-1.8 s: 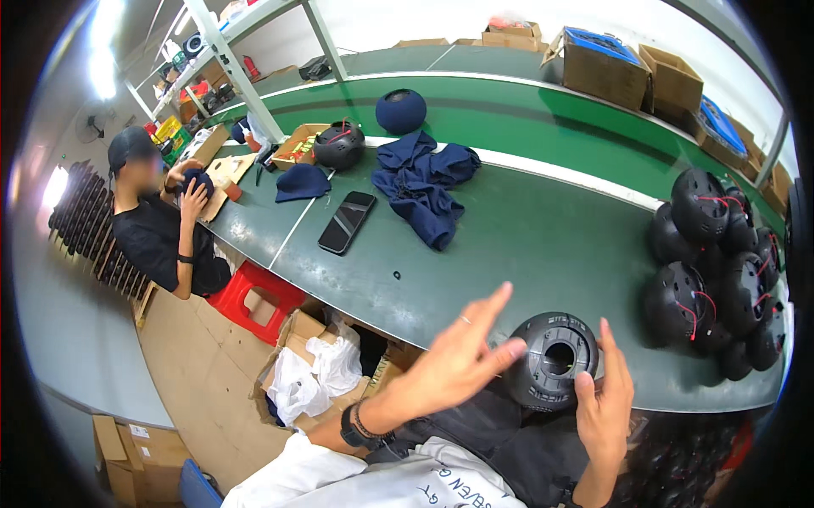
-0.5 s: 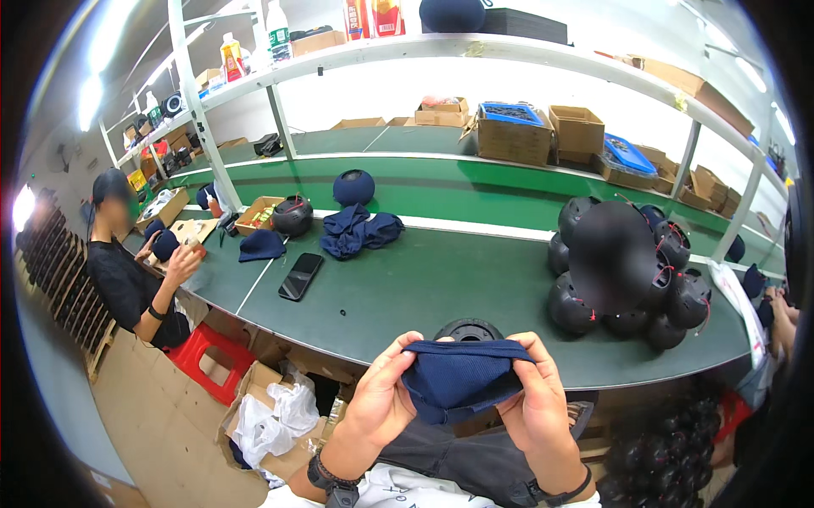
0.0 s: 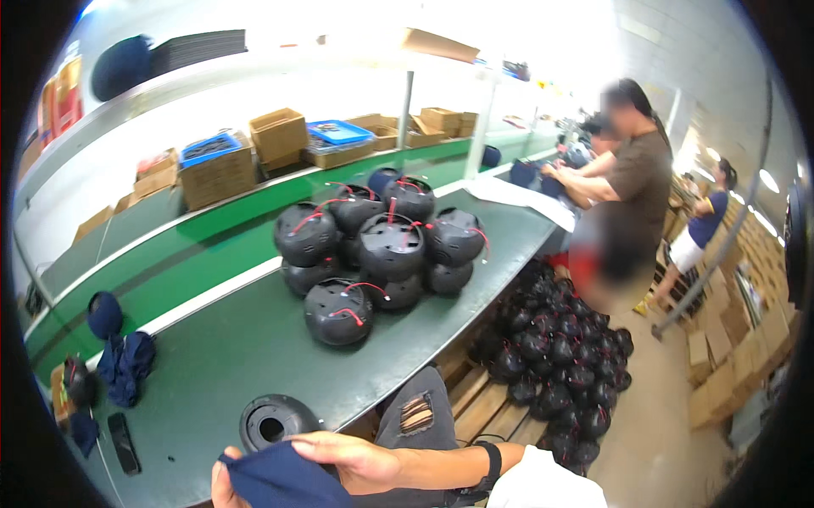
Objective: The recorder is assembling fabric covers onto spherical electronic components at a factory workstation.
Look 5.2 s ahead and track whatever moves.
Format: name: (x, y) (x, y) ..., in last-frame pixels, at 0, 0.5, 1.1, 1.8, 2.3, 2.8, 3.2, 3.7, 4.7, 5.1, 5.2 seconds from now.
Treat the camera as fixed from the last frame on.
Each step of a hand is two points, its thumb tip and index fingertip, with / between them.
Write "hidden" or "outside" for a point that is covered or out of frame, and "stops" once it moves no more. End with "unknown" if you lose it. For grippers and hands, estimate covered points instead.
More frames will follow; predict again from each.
navy fabric cover: (285, 481) (338, 466) (340, 469) outside outside outside (359, 507) (333, 490) (327, 482) (319, 475) (318, 473)
left hand: (220, 456)/(239, 444) (242, 465)/(261, 469) (330, 504)/(283, 469) (366, 503)/(372, 487) (331, 503)/outside (311, 507)/(325, 492) outside (302, 493)/(301, 480) (304, 481)/(277, 476) (292, 472)/(270, 465) (288, 470)/(268, 464)
right hand: (298, 443)/(266, 452) (337, 483)/(351, 472) (354, 441)/(346, 445) (389, 497)/(393, 497) outside/(376, 506) (385, 466)/(364, 481) outside/(383, 497) (347, 475)/(349, 466) (324, 475)/(337, 446) (313, 464)/(342, 428) (315, 462)/(345, 426)

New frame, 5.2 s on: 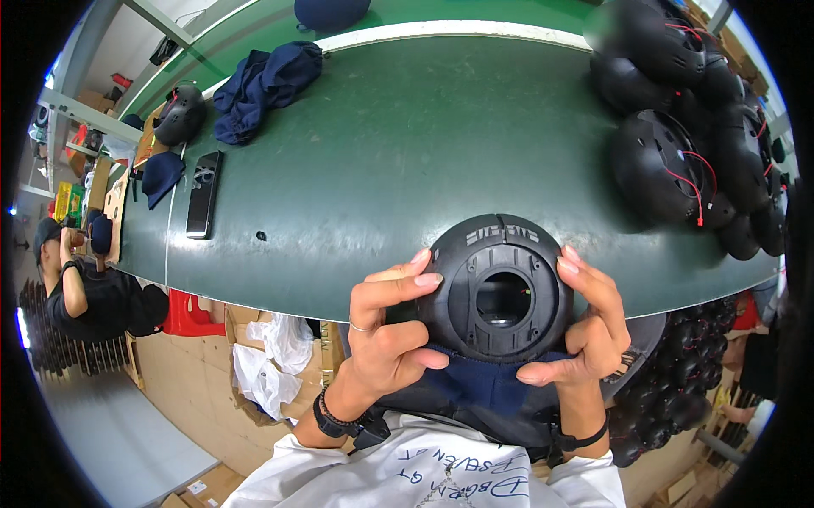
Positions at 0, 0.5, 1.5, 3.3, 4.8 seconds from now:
black spherical speaker housing: (496, 288) (495, 261) (498, 212) (500, 190) (495, 272)
navy fabric cover: (483, 381) (496, 356) (500, 330) (502, 294) (494, 275)
left hand: (454, 372)/(423, 332) (437, 324)/(418, 302) (450, 295)/(409, 286) (440, 258)/(410, 274) (412, 257)/(451, 205)
right hand: (500, 375)/(574, 343) (539, 347)/(598, 326) (562, 311)/(588, 305) (560, 236)/(543, 292) (505, 324)/(546, 218)

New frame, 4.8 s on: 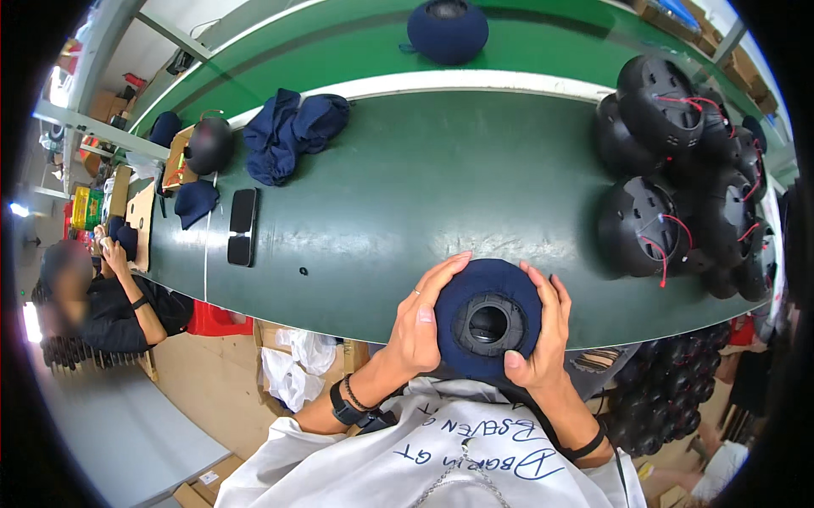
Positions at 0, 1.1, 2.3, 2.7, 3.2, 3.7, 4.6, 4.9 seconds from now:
black spherical speaker housing: (488, 319) (485, 320) (486, 318) (485, 315) (480, 323) (481, 320) (500, 282) (500, 279)
navy fabric cover: (488, 319) (485, 321) (486, 317) (485, 316) (480, 325) (481, 323) (500, 286) (500, 281)
left hand: (430, 309)/(461, 260) (453, 314)/(464, 261) (485, 376)/(461, 274) (479, 373)/(457, 273) (466, 343)/(458, 259) (448, 310)/(466, 264) (432, 314)/(434, 289) (454, 276)/(436, 271)
right hand: (493, 354)/(534, 272) (524, 298)/(501, 258) (473, 361)/(518, 270) (475, 369)/(520, 269) (487, 328)/(494, 264) (502, 312)/(494, 268) (555, 319)/(565, 312) (542, 291)/(560, 300)

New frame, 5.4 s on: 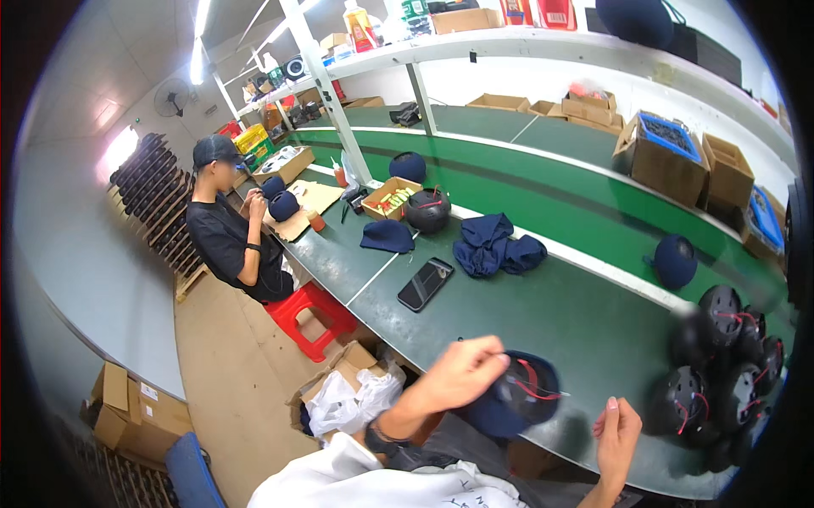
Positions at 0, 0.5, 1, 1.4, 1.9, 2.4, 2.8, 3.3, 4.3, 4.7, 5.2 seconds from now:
black spherical speaker housing: (515, 392) (334, 242) (339, 235) stops
navy fabric cover: (511, 396) (334, 242) (341, 239) stops
black spherical speaker housing: (677, 403) (677, 403) (677, 403) (677, 403) (617, 418) (580, 398) (567, 396) (574, 394) (562, 418) (589, 417) (589, 417)
navy fabric cover: (524, 254) (524, 254) (524, 254) (524, 254) (524, 254) (524, 254) (524, 254) (524, 254) (524, 253) (565, 296) (583, 412)
left hand: (502, 358)/(493, 363) (325, 229)/(326, 231) (354, 290)/(361, 290) (527, 362)/(531, 354) (560, 442)/(575, 366) (564, 424)/(564, 359) (548, 421)/(561, 353) (531, 411)/(542, 386) (526, 260)/(523, 240) (550, 270)/(546, 272) (560, 407)/(563, 380)

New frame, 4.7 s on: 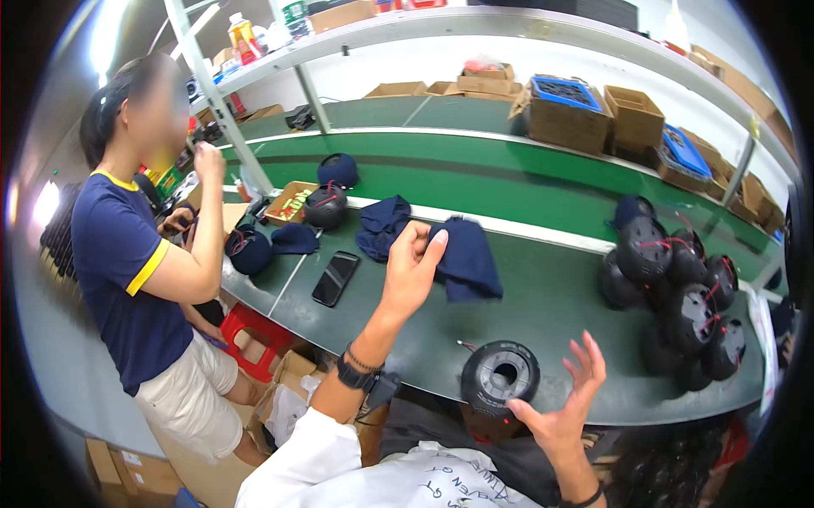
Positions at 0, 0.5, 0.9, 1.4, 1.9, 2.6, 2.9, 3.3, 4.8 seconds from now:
navy fabric cover: (466, 259) (512, 367) (507, 402) (507, 428) (475, 394) (490, 464) hidden hidden (489, 446)
left hand: (444, 238)/(441, 240) (488, 367)/(483, 340) (462, 366)/(476, 369) (482, 371)/(486, 395) (459, 319)/(476, 347) (461, 455)/(473, 420) (497, 421)/(502, 345) (485, 419)/(493, 342) (451, 456)/(461, 447)
right hand: (504, 403)/(587, 341) (562, 364)/(560, 358) (565, 374)/(546, 379) (575, 423)/(531, 394) (510, 396)/(493, 371) (496, 483)/(496, 475) (504, 437)/(523, 426) (526, 411)/(536, 414) (508, 469)/(512, 462)

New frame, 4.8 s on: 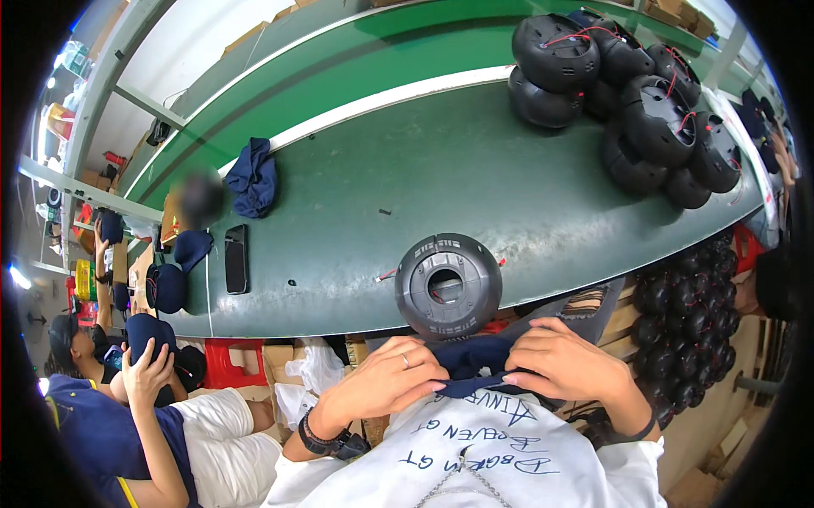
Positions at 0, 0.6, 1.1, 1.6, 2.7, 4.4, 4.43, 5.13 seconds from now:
black spherical speaker housing: (448, 286) (448, 286) (448, 281) (447, 272) (444, 243) (441, 232) (442, 232) (440, 257)
navy fabric cover: (476, 366) (454, 358) (456, 350) (458, 334) (458, 317) (455, 287) (456, 288) (448, 269)
left hand: (439, 394)/(444, 380) (429, 355)/(422, 339) (435, 333)/(413, 322) (422, 319)/(401, 308) (408, 313)/(389, 304) (417, 275)/(407, 280) (415, 277)/(404, 280) (416, 306)/(413, 246)
right hand: (511, 383)/(513, 371) (487, 345)/(494, 331) (470, 341)/(519, 312) (481, 325)/(532, 303) (495, 320)/(536, 285) (496, 242)/(523, 270) (497, 243)/(524, 269) (464, 302)/(477, 229)

